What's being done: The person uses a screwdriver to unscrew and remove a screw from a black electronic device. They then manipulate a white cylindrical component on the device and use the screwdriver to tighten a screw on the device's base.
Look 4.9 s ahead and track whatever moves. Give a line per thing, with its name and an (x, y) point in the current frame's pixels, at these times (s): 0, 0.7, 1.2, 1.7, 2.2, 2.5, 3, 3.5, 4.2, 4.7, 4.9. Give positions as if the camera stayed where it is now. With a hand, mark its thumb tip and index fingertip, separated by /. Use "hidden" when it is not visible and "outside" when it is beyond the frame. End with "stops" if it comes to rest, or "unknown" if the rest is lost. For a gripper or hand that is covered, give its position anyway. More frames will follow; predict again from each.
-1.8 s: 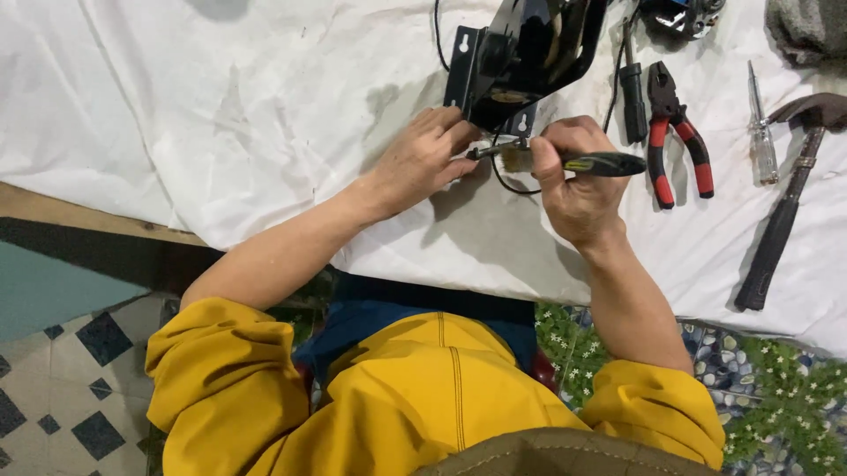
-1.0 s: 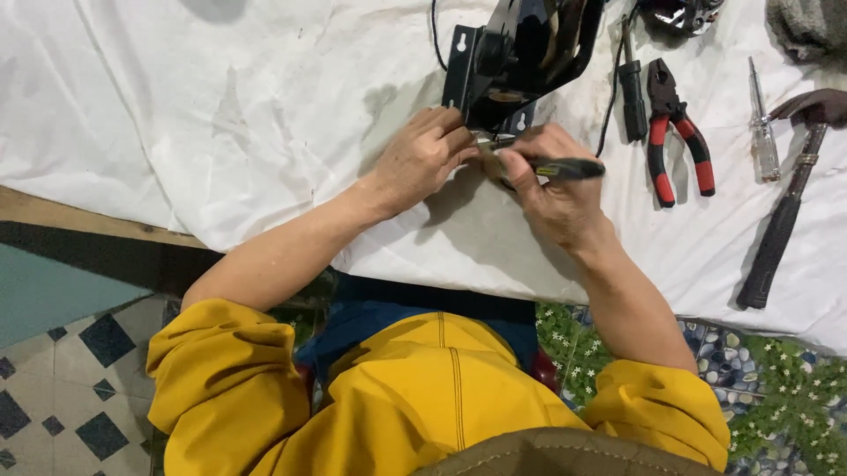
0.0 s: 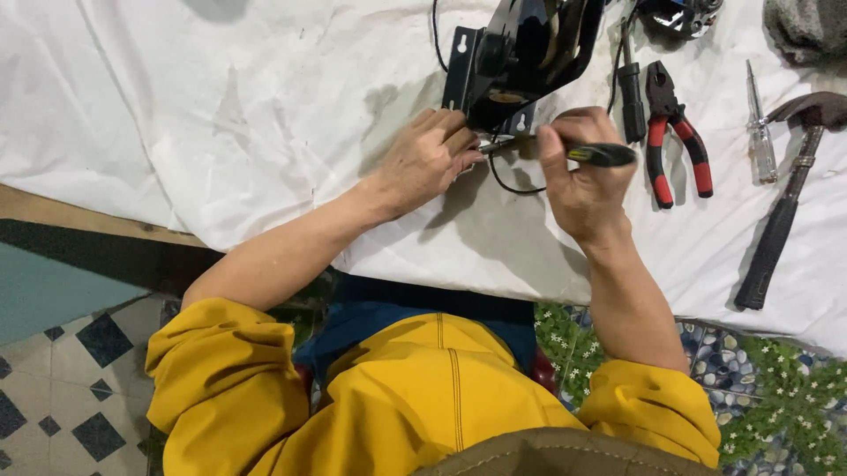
brush with black and yellow handle: (577, 152) (579, 153) (543, 166) (565, 163) (546, 164) (549, 162) (562, 168) (558, 171) (539, 176) (555, 170) (555, 168)
right hand: (544, 124)/(545, 139) (542, 123)/(543, 136) (498, 151)/(507, 150) (520, 141)/(525, 159) (506, 146)/(513, 162) (511, 139)/(519, 156) (520, 146)/(526, 146) (518, 149)/(518, 158) (501, 153)/(507, 167) (516, 147)/(524, 167) (517, 139)/(528, 155)

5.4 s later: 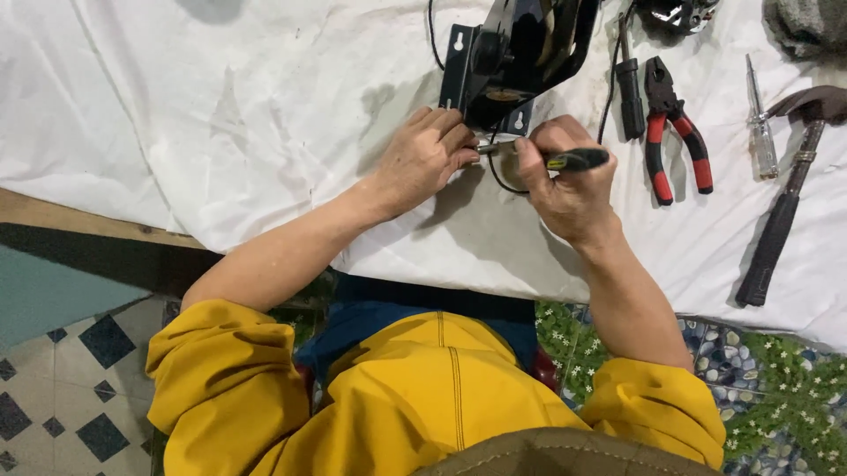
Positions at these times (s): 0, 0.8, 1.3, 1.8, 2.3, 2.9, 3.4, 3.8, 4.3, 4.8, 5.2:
brush with black and yellow handle: (556, 161) (595, 151) (581, 160) (566, 153) (575, 164) (544, 167) (558, 164) (570, 156) (570, 153) (548, 164) (561, 162)
right hand: (517, 136)/(531, 156) (567, 117)/(564, 145) (544, 127)/(544, 146) (540, 130)/(544, 157) (536, 134)/(536, 153) (508, 146)/(520, 172) (521, 137)/(525, 153) (533, 129)/(533, 144) (534, 124)/(537, 139) (508, 143)/(514, 163) (522, 139)/(522, 155)

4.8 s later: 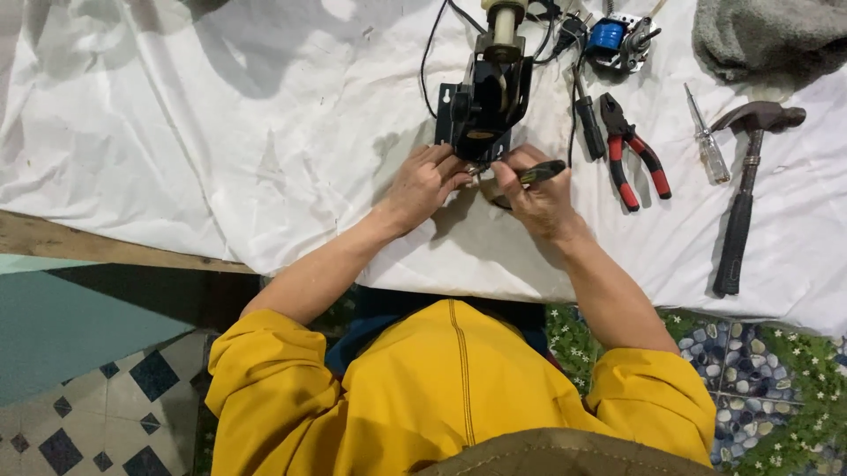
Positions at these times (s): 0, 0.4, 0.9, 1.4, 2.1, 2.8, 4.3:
brush with black and yellow handle: (525, 177) (535, 174) (549, 166) (515, 183) (543, 174) (553, 165) (543, 166)
right hand: (491, 163)/(499, 179) (501, 158)/(504, 172) (519, 141)/(520, 161) (486, 167)/(495, 184) (512, 155)/(510, 167) (527, 139)/(523, 157) (511, 145)/(518, 158)

